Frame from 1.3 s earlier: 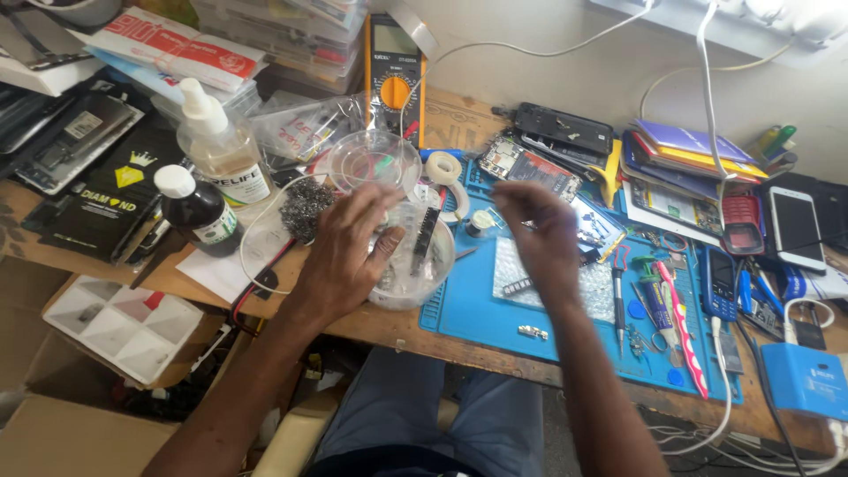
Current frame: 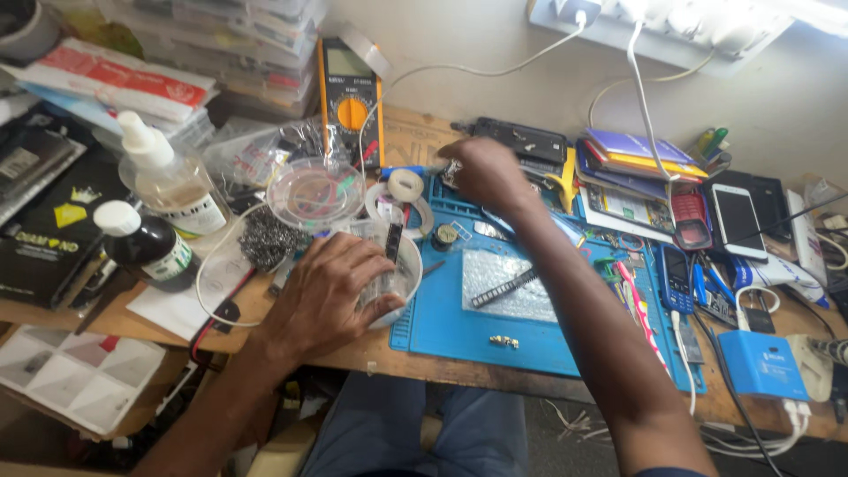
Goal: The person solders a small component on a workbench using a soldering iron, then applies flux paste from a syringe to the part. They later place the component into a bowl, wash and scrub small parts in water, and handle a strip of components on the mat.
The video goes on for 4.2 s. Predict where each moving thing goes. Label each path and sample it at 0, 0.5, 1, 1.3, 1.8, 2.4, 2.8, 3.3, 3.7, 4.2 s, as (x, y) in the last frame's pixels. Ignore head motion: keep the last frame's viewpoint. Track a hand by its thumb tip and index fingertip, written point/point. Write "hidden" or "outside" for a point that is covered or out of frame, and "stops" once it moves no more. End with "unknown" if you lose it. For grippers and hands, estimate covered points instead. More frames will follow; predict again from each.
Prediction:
clear round plastic tub: (384, 276) (384, 276) (384, 276) (384, 276) (366, 273) (404, 256) (431, 134) (416, 123) stops
clear round plastic lid: (315, 193) (315, 193) (315, 193) (315, 193) (329, 192) (406, 245) (427, 120) hidden hidden hidden
small clear plastic packet: (450, 171) (464, 114) (464, 164) (416, 227) hidden hidden hidden hidden hidden hidden
left hand: (405, 302)/(389, 266) (352, 289)/(346, 230) (361, 278)/(345, 234) (321, 277)/(299, 233) (295, 229)/(280, 192) (337, 266)/(389, 218) (405, 115)/(416, 67) (416, 295)/(420, 283) (496, 342)/(496, 327) (504, 342)/(501, 331)
right hand: (462, 171)/(440, 156) (479, 98)/(466, 92) (505, 129)/(486, 121) (438, 226)/(422, 217) (374, 351)/(399, 265) (407, 308)/(441, 241) (447, 129)/(458, 120) (526, 201)/(528, 192) (573, 410)/(573, 401) (567, 413)/(569, 403)

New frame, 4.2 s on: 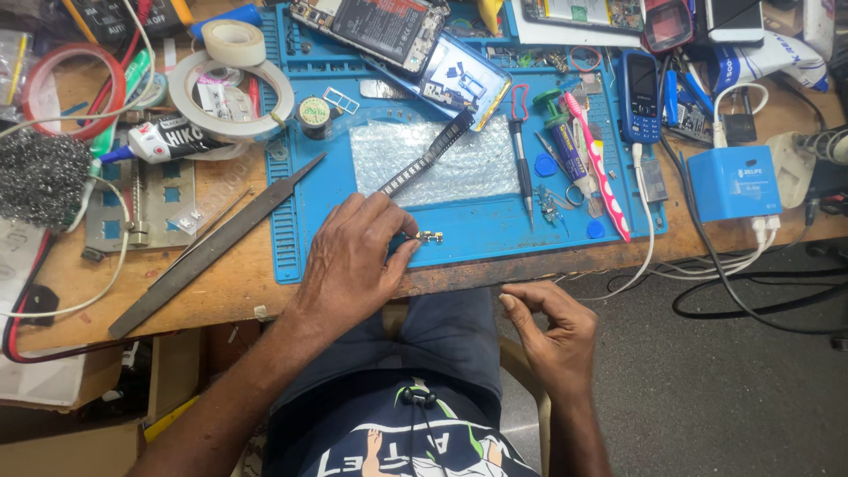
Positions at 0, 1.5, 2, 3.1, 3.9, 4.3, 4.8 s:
long black component tape strip: (424, 160) (445, 181) (422, 156) (553, 200) (557, 200) (564, 199) (566, 197)
small clear packet of parts: hidden (511, 192) (498, 198) (542, 182) (548, 179) (553, 184) (555, 181)
clear plastic sleeve with small chips: hidden hidden hidden (427, 138) (426, 133) (423, 142) (413, 121)
left hand: (414, 247)/(407, 236) (417, 179)/(413, 163) (398, 170)/(402, 156) (390, 158)/(390, 140) (376, 140)/(380, 144) (365, 148)/(362, 146) (383, 98)/(393, 95)
right hand: (505, 301)/(507, 289) (522, 194)/(522, 172) (506, 202)/(510, 175) (551, 186)/(563, 170) (556, 183)/(567, 171) (567, 182)/(594, 166) (567, 184)/(595, 166)

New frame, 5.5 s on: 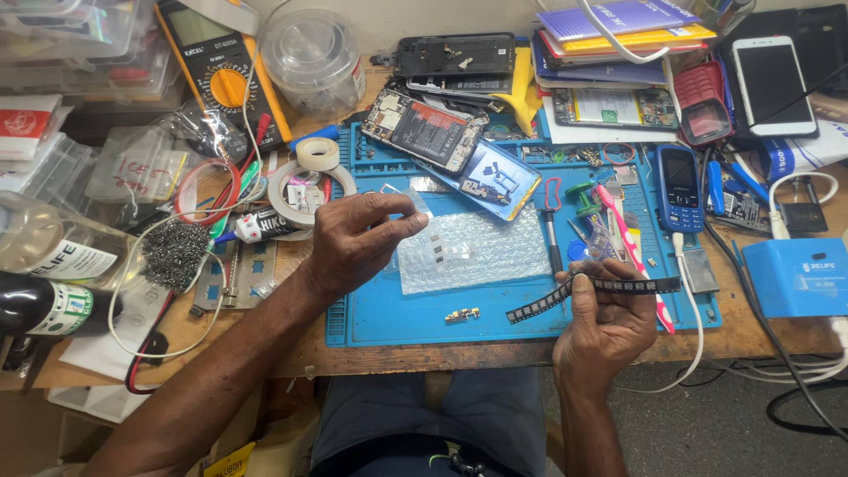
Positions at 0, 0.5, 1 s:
long black component tape strip: (590, 285) (539, 274) (484, 159)
small clear packet of parts: (571, 274) (526, 243) hidden
clear plastic sleeve with small chips: (429, 236) (474, 245) (453, 186)
left hand: (411, 217)/(424, 221) (470, 244)/(463, 236) (438, 171)/(451, 170)
right hand: (579, 279)/(609, 263) (534, 253)/(553, 208) (452, 146)/(444, 136)

